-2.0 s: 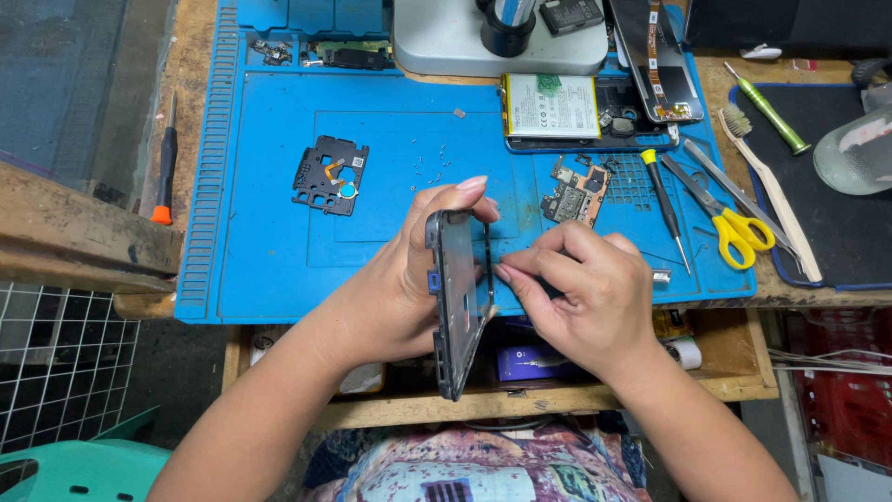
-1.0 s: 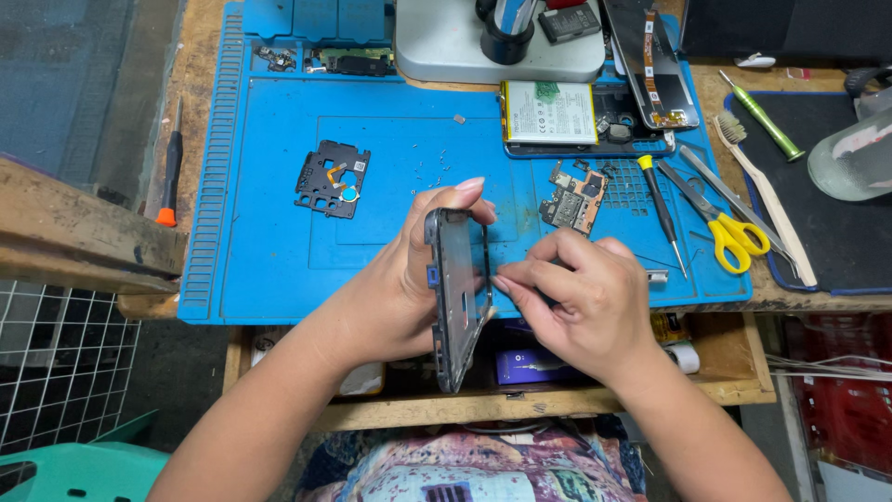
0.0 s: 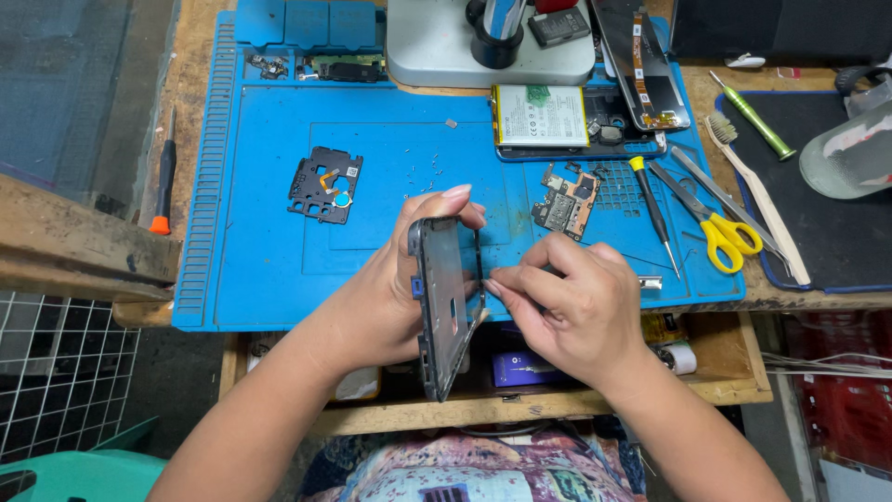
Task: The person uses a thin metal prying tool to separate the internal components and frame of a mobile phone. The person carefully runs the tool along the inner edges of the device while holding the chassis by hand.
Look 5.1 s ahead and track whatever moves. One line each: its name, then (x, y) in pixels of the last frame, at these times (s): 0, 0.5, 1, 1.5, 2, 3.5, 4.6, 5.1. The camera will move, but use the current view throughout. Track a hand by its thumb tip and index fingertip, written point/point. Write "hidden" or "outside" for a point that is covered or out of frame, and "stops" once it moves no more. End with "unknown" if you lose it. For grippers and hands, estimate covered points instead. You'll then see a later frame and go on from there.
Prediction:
black phone chassis: (447, 303) (444, 299) (442, 290) (441, 286) (438, 282) (457, 291) (450, 302) (444, 282)
left hand: (480, 310)/(469, 192) (481, 314)/(466, 187) (473, 298)/(478, 208) (478, 322)/(458, 184) (476, 321)/(455, 180) (463, 315)/(461, 187) (462, 303)/(457, 200) (483, 296)/(471, 210)
right hand: (496, 289)/(498, 281) (498, 282)/(504, 276) (493, 280)/(500, 274) (496, 280)/(503, 271) (526, 301)/(500, 287) (518, 297)/(497, 271) (507, 279)/(493, 258) (509, 277)/(489, 256)

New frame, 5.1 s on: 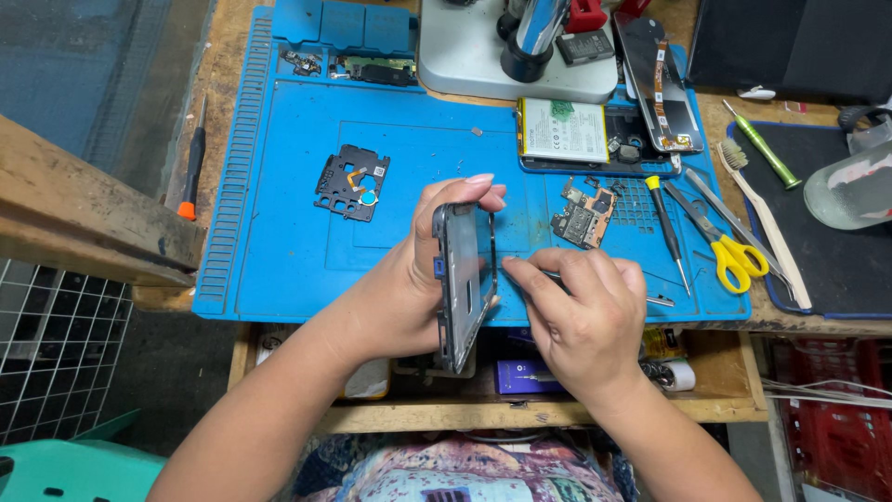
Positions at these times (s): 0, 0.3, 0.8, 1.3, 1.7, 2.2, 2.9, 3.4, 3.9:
black phone chassis: (467, 283) (469, 294) (468, 337) (474, 322) (459, 304) (452, 300) (480, 344) (473, 346) (466, 341)
thin metal prying tool: (585, 284) (592, 292) (615, 277) (623, 271) (591, 256) (594, 260) (597, 269) (593, 271) (586, 267)
left hand: (502, 300)/(503, 214) (499, 304)/(489, 194) (495, 322)/(501, 258) (502, 322)/(499, 239) (500, 314)/(486, 217) (496, 308)/(483, 209) (489, 335)/(501, 311) (494, 337)/(497, 309) (498, 319)/(489, 285)
right hand: (525, 282)/(508, 261) (524, 293)/(507, 266) (552, 281)/(529, 258) (560, 284)/(539, 259) (527, 265)/(509, 247) (526, 265)/(508, 249) (522, 284)/(511, 262) (523, 261)/(526, 251) (509, 261)/(515, 254)

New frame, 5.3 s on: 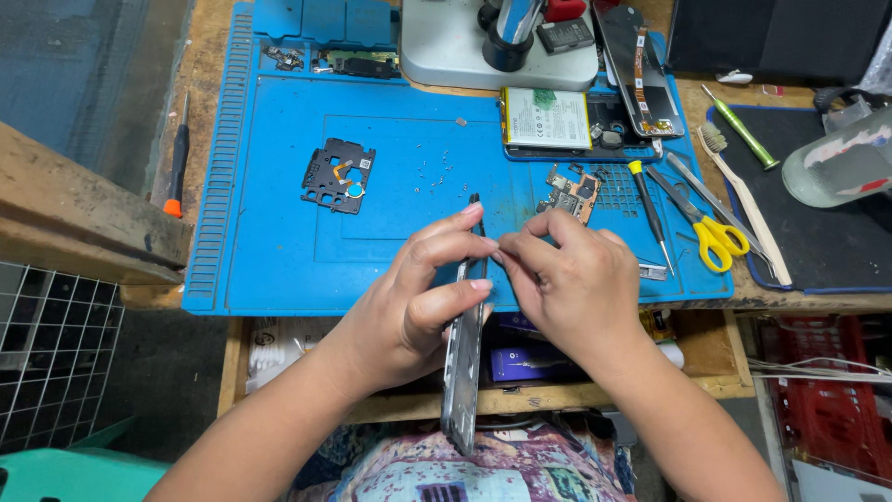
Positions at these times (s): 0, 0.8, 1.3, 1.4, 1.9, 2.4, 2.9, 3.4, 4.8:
left hand: (492, 314)/(482, 288) (491, 329)/(494, 319) (490, 328)/(494, 320) (490, 329)/(494, 322) (489, 330)/(492, 321) (489, 329)/(493, 322) (493, 330)/(493, 324) (507, 346)/(487, 318) (504, 323)/(492, 314)
right hand: (500, 256)/(504, 248) (506, 260)/(503, 254) (507, 264)/(505, 257) (508, 269)/(504, 262) (509, 254)/(506, 244) (513, 255)/(504, 243) (517, 264)/(501, 252) stops

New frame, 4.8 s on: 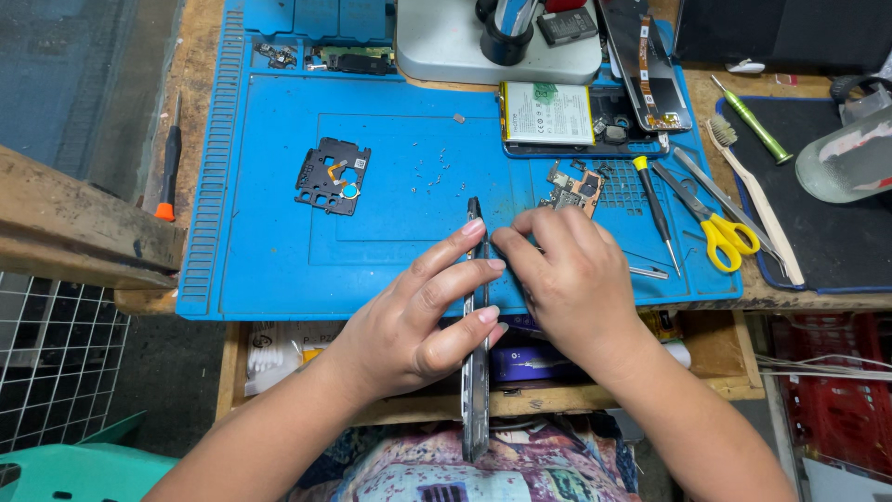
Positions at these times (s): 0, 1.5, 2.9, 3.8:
right hand: (516, 264)/(501, 234) (507, 245)/(504, 234) (506, 254)/(499, 245) (507, 262)/(497, 248)

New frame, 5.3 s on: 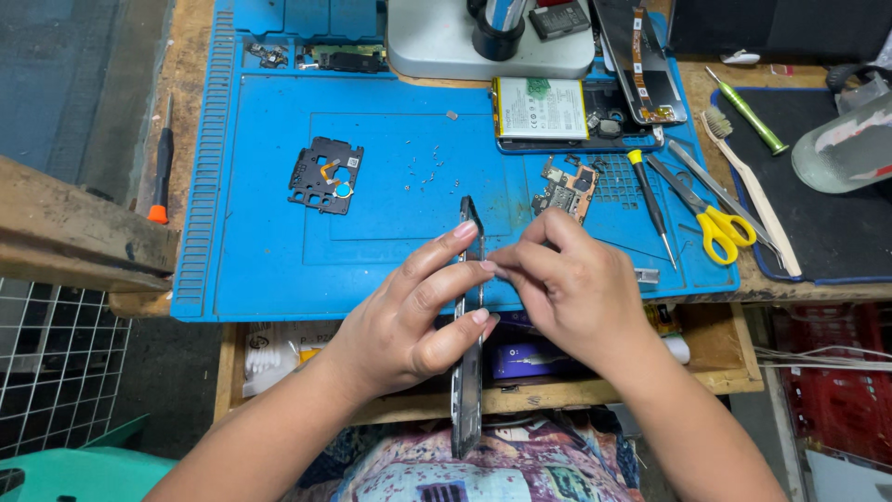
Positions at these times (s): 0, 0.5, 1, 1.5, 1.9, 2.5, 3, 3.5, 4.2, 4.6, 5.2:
thin metal prying tool: (573, 272) (572, 279) (572, 277) (572, 275) (584, 255) (579, 257) (575, 252) (578, 252) stops
left hand: (493, 319)/(479, 317) (490, 319)/(479, 317) (490, 319)/(478, 317) (493, 319)/(476, 317) (498, 318)/(496, 295) (497, 318)/(500, 286) stops
right hand: (503, 273)/(491, 259) (499, 280)/(489, 265) (502, 271)/(495, 257) (503, 277)/(493, 263) (522, 255)/(513, 239) (514, 266)/(500, 248) (517, 255)/(497, 229) (525, 257)/(505, 235) (527, 254)/(510, 233) (523, 254)/(501, 228) (513, 258)/(500, 234)

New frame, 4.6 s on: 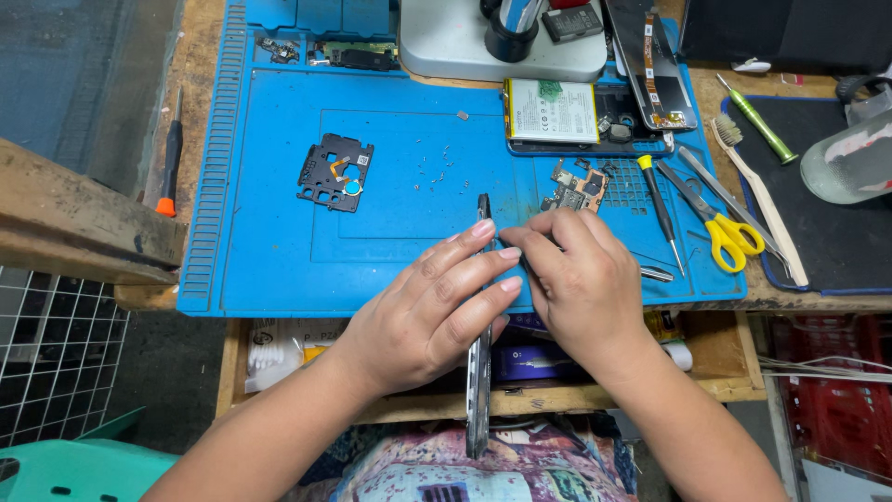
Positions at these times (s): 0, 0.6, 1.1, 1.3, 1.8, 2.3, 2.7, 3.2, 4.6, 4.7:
right hand: (529, 257)/(508, 230) (519, 260)/(507, 236) (520, 266)/(508, 244) (521, 273)/(512, 254) (533, 253)/(528, 234) (523, 251)/(511, 227) (515, 260)/(507, 235) (517, 284)/(513, 265) (519, 262)/(509, 241) (523, 257)/(512, 238)

